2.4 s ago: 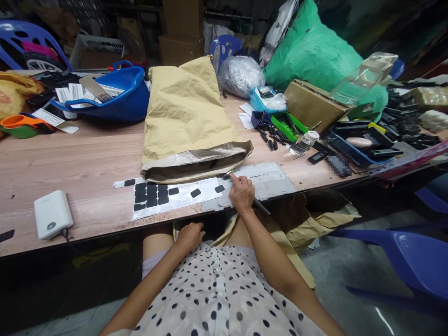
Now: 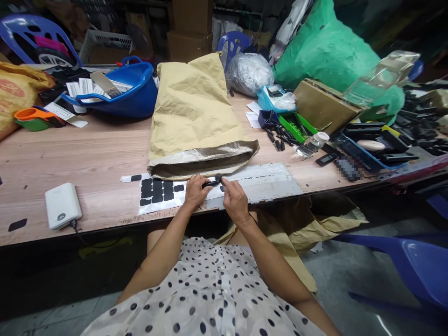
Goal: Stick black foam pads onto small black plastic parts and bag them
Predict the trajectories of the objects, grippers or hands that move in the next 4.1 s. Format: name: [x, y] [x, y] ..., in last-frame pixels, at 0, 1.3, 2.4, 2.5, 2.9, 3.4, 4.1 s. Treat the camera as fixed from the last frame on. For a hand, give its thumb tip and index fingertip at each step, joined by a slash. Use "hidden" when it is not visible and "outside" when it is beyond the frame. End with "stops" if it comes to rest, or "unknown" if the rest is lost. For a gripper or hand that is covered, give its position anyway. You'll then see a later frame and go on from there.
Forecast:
small hammer with black handle: [230, 193] [255, 189] stops
small black plastic part: hidden hidden hidden hidden hidden [203, 171] [209, 183]
right hand: [227, 188]/[219, 178] [247, 179]/[243, 172] stops

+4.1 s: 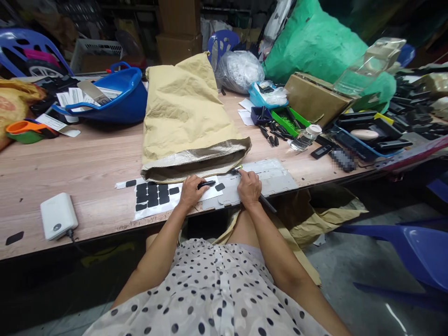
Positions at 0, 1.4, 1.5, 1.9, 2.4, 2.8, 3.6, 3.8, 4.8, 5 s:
small hammer with black handle: [251, 188] [252, 186] [257, 188] [254, 187] [254, 188] [254, 188] [252, 189] [253, 189] [223, 196] [225, 197]
left hand: [206, 186]/[206, 183] [209, 187]/[208, 184] [209, 187]/[208, 184] [209, 187]/[209, 187] [195, 229]/[198, 228] [218, 217]/[214, 224] [204, 170]/[202, 169] [207, 186]/[207, 185] stops
right hand: [243, 178]/[237, 171] [247, 180]/[240, 172] [249, 179]/[243, 173] [246, 178]/[243, 171] [246, 178]/[243, 171] [245, 178]/[243, 171] [244, 179]/[242, 172] [244, 179]/[242, 171] [217, 191]/[209, 184] [219, 190]/[211, 183]

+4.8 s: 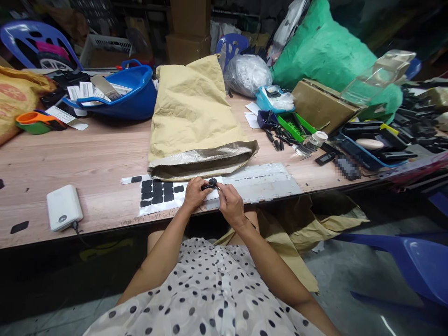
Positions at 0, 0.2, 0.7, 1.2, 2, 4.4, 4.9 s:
small hammer with black handle: [226, 197] [228, 198] [241, 194] [256, 190] [255, 190] [258, 200] [257, 200]
left hand: [210, 188]/[209, 187] [210, 188]/[210, 187] [209, 189]/[209, 187] [210, 187]/[210, 185] [204, 236]/[206, 235] unknown
right hand: [220, 191]/[212, 184] [222, 190]/[214, 184] [236, 186]/[229, 178] [247, 180]/[245, 173] [246, 180]/[243, 173] [250, 190]/[246, 182] [248, 189]/[245, 181]

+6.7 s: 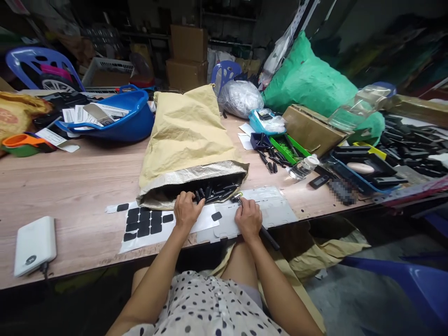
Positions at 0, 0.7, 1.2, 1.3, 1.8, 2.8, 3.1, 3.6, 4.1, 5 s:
small hammer with black handle: [251, 217] [248, 214] [220, 226] [218, 229] [226, 228] [251, 218] stops
small black plastic part: hidden [202, 214] [201, 215] [200, 215] [203, 214] [223, 259] hidden hidden hidden hidden
small black plastic part: hidden hidden hidden hidden hidden hidden hidden [187, 197] [187, 197] [194, 211]
left hand: [199, 198]/[195, 201] [200, 217]/[201, 213] [203, 217]/[204, 214] [204, 217]/[204, 214] [204, 217]/[205, 214] [217, 258]/[219, 254] [196, 261]/[199, 259] [188, 202]/[187, 199] [188, 200]/[186, 199] [196, 210]/[195, 213]
right hand: [241, 207]/[239, 199] [241, 206]/[237, 197] [213, 221]/[207, 213] [212, 221]/[205, 213] [220, 218]/[213, 210] [240, 207]/[239, 200] stops

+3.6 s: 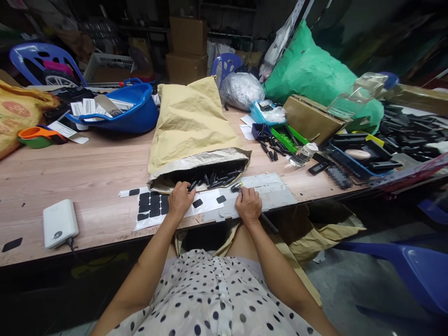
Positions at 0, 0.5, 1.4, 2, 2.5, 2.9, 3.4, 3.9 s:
small hammer with black handle: [251, 205] [251, 205] [251, 204] [250, 205] [249, 205] [242, 203] [231, 209] [231, 212]
small black plastic part: [192, 186] [191, 186] [199, 198] [202, 200] [204, 199] [206, 200] stops
left hand: [193, 190]/[192, 188] [192, 189]/[190, 188] [201, 197]/[200, 200] [205, 201]/[201, 199] [204, 201]/[205, 199] [205, 201]/[207, 199] [208, 202]/[210, 199] [209, 203]/[211, 200]
right hand: [241, 194]/[240, 188] [241, 194]/[239, 188] [241, 194]/[239, 188] [240, 194]/[239, 188] [240, 194]/[238, 188] [234, 194]/[229, 189] [223, 201]/[218, 196] [222, 204]/[216, 198]

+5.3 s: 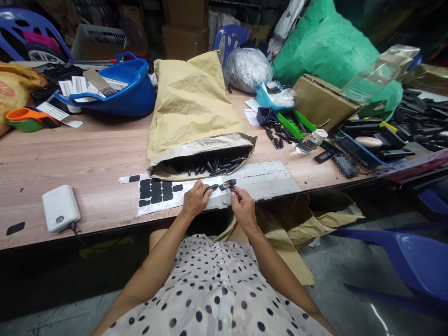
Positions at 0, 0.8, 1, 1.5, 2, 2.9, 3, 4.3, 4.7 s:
small hammer with black handle: [241, 201] [228, 203] [234, 198] [248, 193] [255, 195] [252, 192] [252, 192] [252, 193] [228, 197]
left hand: [209, 190]/[210, 189] [211, 192]/[212, 190] [211, 192]/[212, 190] [210, 192]/[211, 187] [205, 185]/[206, 193] [211, 229]/[212, 230] [214, 215]/[214, 217] [206, 190]/[208, 186] [208, 190]/[209, 186]
right hand: [232, 192]/[227, 186] [221, 195]/[214, 188] [226, 192]/[220, 184] [242, 185]/[237, 178] [245, 183]/[246, 178] [242, 181]/[244, 180] [242, 181]/[243, 180] [242, 180]/[242, 177] [219, 188]/[215, 184]

